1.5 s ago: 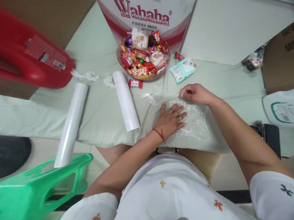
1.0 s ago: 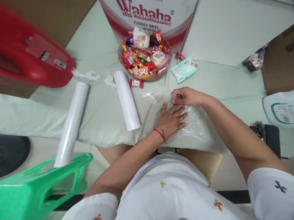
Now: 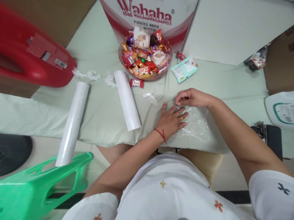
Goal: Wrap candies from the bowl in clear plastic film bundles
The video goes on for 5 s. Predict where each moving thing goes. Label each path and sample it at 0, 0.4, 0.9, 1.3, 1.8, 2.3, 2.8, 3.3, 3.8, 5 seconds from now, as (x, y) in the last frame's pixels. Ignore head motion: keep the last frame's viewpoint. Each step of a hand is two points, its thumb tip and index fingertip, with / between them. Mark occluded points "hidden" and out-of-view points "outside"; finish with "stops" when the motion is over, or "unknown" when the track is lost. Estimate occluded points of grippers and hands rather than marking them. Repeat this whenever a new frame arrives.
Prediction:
right hand: (178, 105)/(177, 105) (178, 107)/(174, 105) (175, 104)/(174, 104) (175, 104)/(173, 104) (174, 100)/(174, 101) (174, 97)/(173, 98) (176, 103)/(172, 103) (179, 108)/(176, 107) (180, 107)/(174, 105) (177, 93)/(176, 92)

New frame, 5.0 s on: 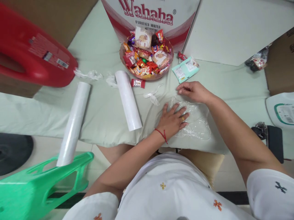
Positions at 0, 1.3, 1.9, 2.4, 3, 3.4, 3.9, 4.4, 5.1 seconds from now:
right hand: (178, 93)/(176, 93) (178, 98)/(176, 99) (179, 97)/(179, 98) (180, 102)/(180, 100) (186, 94)/(185, 96) (186, 99)/(186, 100) (181, 100)/(181, 100) (181, 100)/(180, 100) (183, 96)/(182, 98)

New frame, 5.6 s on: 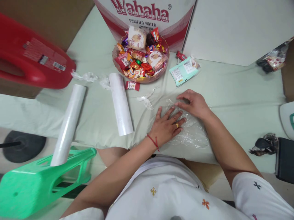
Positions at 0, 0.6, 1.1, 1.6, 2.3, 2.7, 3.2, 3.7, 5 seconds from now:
right hand: (177, 103)/(177, 101) (173, 100)/(174, 102) (174, 95)/(177, 99) (179, 105)/(180, 102) (183, 102)/(185, 104) (188, 101)/(190, 102) (189, 101)/(191, 102) (189, 101)/(191, 102) (204, 95)/(206, 95)

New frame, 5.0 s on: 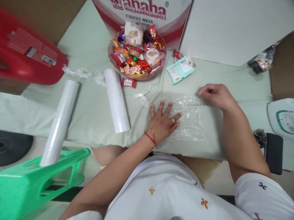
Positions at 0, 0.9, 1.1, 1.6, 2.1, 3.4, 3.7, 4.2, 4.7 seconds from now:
right hand: (200, 93)/(202, 94) (199, 113)/(202, 115) (207, 114)/(210, 115) (204, 111)/(208, 112) (197, 111)/(201, 111) (176, 146)/(169, 144) (178, 146)/(174, 144) (194, 155)/(192, 148) (204, 145)/(202, 144)

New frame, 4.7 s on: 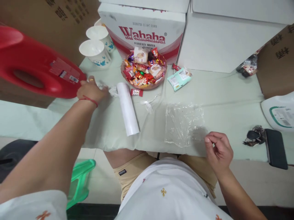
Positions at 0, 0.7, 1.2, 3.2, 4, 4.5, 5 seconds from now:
red wrapped candy: hidden hidden hidden (145, 58) (184, 118) (188, 120) (187, 121)
right hand: (206, 140)/(204, 139) (204, 136)/(202, 136) (204, 137)/(203, 136) (209, 135)/(208, 135) (197, 123)/(193, 122) (194, 118)/(194, 115) (192, 121)/(192, 121)

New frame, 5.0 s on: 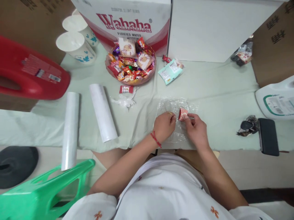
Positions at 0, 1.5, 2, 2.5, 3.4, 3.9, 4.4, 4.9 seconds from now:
clear plastic film sheet: (177, 120) (177, 120) (176, 119) (175, 125) (180, 127) (177, 129) (177, 128) (177, 122)
left hand: (174, 117)/(175, 122) (174, 112)/(174, 115) (154, 111)/(162, 109) (152, 129)/(155, 130) (161, 118)/(163, 121) (154, 141)/(163, 131) (159, 143)/(162, 142) (156, 134)/(161, 132)
right hand: (184, 116)/(185, 116) (202, 125)/(199, 123) (155, 143)/(152, 138) (188, 155)/(182, 154) (193, 108)/(190, 110) (201, 127)/(195, 120) (200, 132)/(196, 132) (199, 115)/(198, 117)

